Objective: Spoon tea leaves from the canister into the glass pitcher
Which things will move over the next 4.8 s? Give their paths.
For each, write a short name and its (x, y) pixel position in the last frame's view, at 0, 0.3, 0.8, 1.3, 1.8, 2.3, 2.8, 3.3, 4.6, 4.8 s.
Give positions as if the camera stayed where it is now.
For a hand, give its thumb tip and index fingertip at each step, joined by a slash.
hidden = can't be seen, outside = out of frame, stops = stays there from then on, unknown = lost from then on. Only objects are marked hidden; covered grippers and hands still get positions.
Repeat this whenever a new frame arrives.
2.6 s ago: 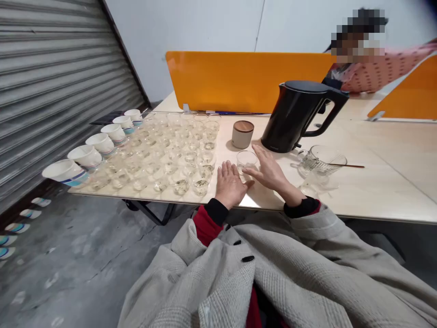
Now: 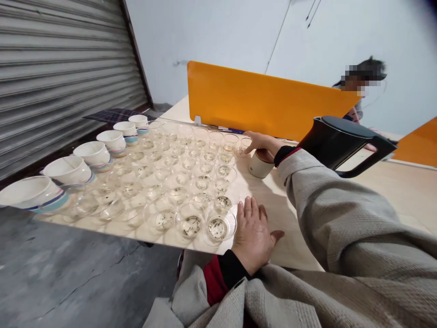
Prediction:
empty clear plastic cup: (351, 241) (351, 241) (351, 241) (351, 241) (351, 241) (361, 240) (372, 251) (377, 252) (296, 206) (280, 194)
left hand: (284, 230)/(261, 204) (283, 230)/(262, 204) (280, 229)/(260, 204) (277, 227)/(259, 203) (274, 226)/(258, 202) stops
right hand: (245, 153)/(242, 134) (246, 147)/(251, 132) (255, 162)/(263, 154) (267, 169)/(272, 148) (403, 225)/(396, 221) (371, 246)/(364, 248) (387, 250)/(392, 260) (392, 252)/(399, 265) (304, 209)/(299, 215) (282, 197)/(280, 204)

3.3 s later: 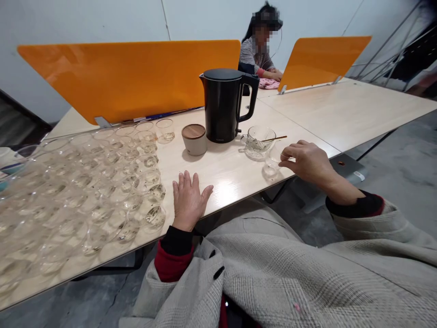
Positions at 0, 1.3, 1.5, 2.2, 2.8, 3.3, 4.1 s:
empty clear plastic cup: (273, 163) (213, 162) (205, 159) stops
beige ceramic tea canister: (195, 142) (195, 142) (195, 142) (195, 142) (198, 141) (206, 153) (220, 176)
round wooden lid: (193, 131) (193, 131) (193, 131) (193, 131) (196, 130) (203, 142) (219, 169)
left hand: (209, 186)/(195, 175) (210, 186)/(193, 175) (210, 186)/(194, 175) (210, 187)/(195, 176) (210, 187)/(197, 176) (211, 187)/(197, 175) (219, 199)/(202, 173)
right hand: (278, 159)/(284, 164) (216, 161)/(218, 167) (206, 161)/(208, 167) (205, 166)/(205, 168) (185, 133)/(194, 122) unknown

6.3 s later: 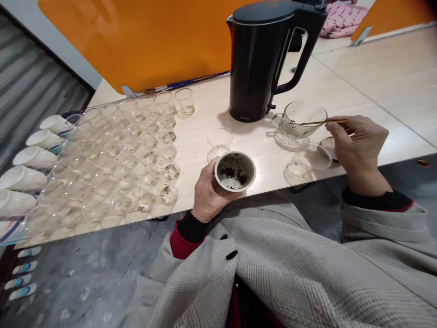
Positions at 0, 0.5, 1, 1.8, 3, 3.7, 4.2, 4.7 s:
beige ceramic tea canister: (233, 175) (232, 174) (234, 178) (238, 181) stops
long gold spoon: (317, 122) (304, 136) (278, 163) (251, 164) (248, 178) (248, 186) (250, 184) (254, 175)
left hand: (243, 192)/(221, 159) (242, 193)/(219, 159) (244, 196)/(221, 161) (244, 199)/(225, 162) stops

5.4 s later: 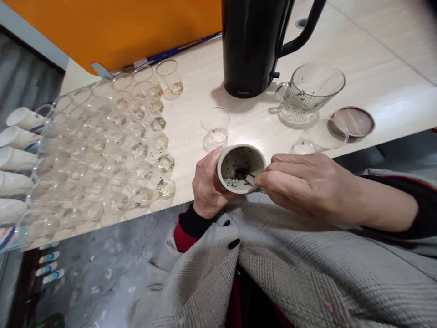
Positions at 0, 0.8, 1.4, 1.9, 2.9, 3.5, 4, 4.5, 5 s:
beige ceramic tea canister: (240, 170) (231, 165) (231, 165) (232, 165) (235, 166) (236, 167) (235, 166) (236, 166) (228, 161)
long gold spoon: (253, 177) (242, 158) (226, 163) (245, 145) (249, 171) (249, 163) (244, 168) (253, 162) (247, 152)
left hand: (250, 193)/(221, 153) (246, 183)/(217, 149) (245, 182)/(216, 148) (244, 182)/(214, 149) (247, 182)/(218, 151) (247, 182)/(219, 151) (247, 183)/(219, 151) (247, 182)/(219, 151) (243, 178)/(211, 148)
right hand: (267, 182)/(267, 192) (235, 137)/(249, 151) (224, 147)/(232, 154) (250, 136)/(257, 146) (269, 173)/(260, 177) (267, 171)/(259, 175) (264, 173)/(256, 175) (278, 163)/(270, 172) (260, 154)/(254, 159)

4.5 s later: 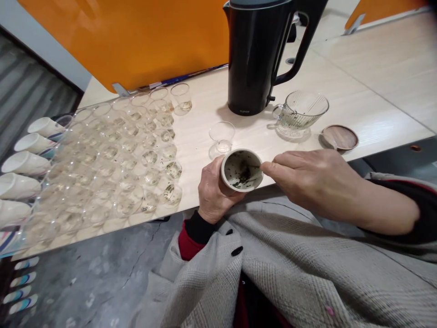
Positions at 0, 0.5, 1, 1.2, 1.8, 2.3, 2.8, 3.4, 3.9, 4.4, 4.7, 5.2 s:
beige ceramic tea canister: (241, 172) (233, 168) (232, 168) (234, 169) (234, 172) (237, 174) (243, 177) (242, 179) (244, 178) (243, 178) (243, 177) (245, 175)
long gold spoon: (257, 167) (252, 157) (250, 159) (252, 167) (252, 173) (238, 168) (256, 173) (256, 173) (254, 177) (253, 179) (258, 178) (256, 186)
left hand: (250, 188)/(227, 158) (246, 184)/(219, 155) (245, 185)/(218, 156) (245, 186)/(219, 156) (246, 189)/(220, 157) (248, 191)/(225, 158) (250, 195)/(228, 160) (251, 198)/(230, 162) (252, 197)/(230, 161) (252, 199)/(227, 161) (252, 194)/(226, 161) (252, 192)/(226, 165)
right hand: (279, 167)/(273, 176) (264, 159)/(258, 164) (266, 164)/(258, 165) (267, 169)/(258, 171) (266, 170)/(253, 169) (257, 173)/(249, 179) (277, 170)/(259, 181) (265, 171)/(258, 176) (279, 171)/(263, 183) (275, 175)/(262, 185) (279, 178)/(271, 185) (272, 206)/(268, 210)

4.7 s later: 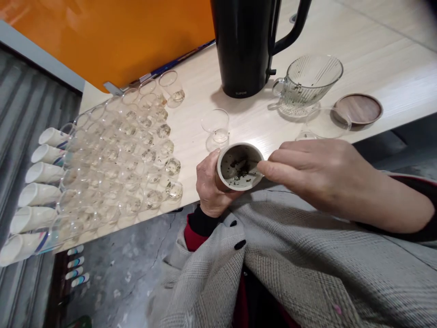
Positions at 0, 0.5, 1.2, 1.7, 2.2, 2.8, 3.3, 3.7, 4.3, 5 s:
beige ceramic tea canister: (240, 169) (242, 166) (240, 167) (234, 164) (228, 163) stops
long gold spoon: (253, 170) (253, 178) (244, 174) (259, 152) (293, 112) (329, 75) (329, 84) (267, 113) (231, 123) (255, 91)
left hand: (251, 186)/(219, 154) (252, 183)/(219, 158) (252, 181)/(218, 157) (247, 178)/(213, 152) (241, 173)/(210, 150) (239, 172)/(209, 150) (242, 175)/(209, 150) (240, 175)/(208, 151) stops
right hand: (275, 170)/(268, 176) (271, 198)/(267, 202) (257, 173)/(257, 184) (276, 140)/(270, 147) (335, 100)/(326, 100) (341, 76)/(330, 76) (379, 80)/(373, 73) (294, 109)/(288, 108) (245, 124)/(236, 127) (282, 89)/(273, 88)

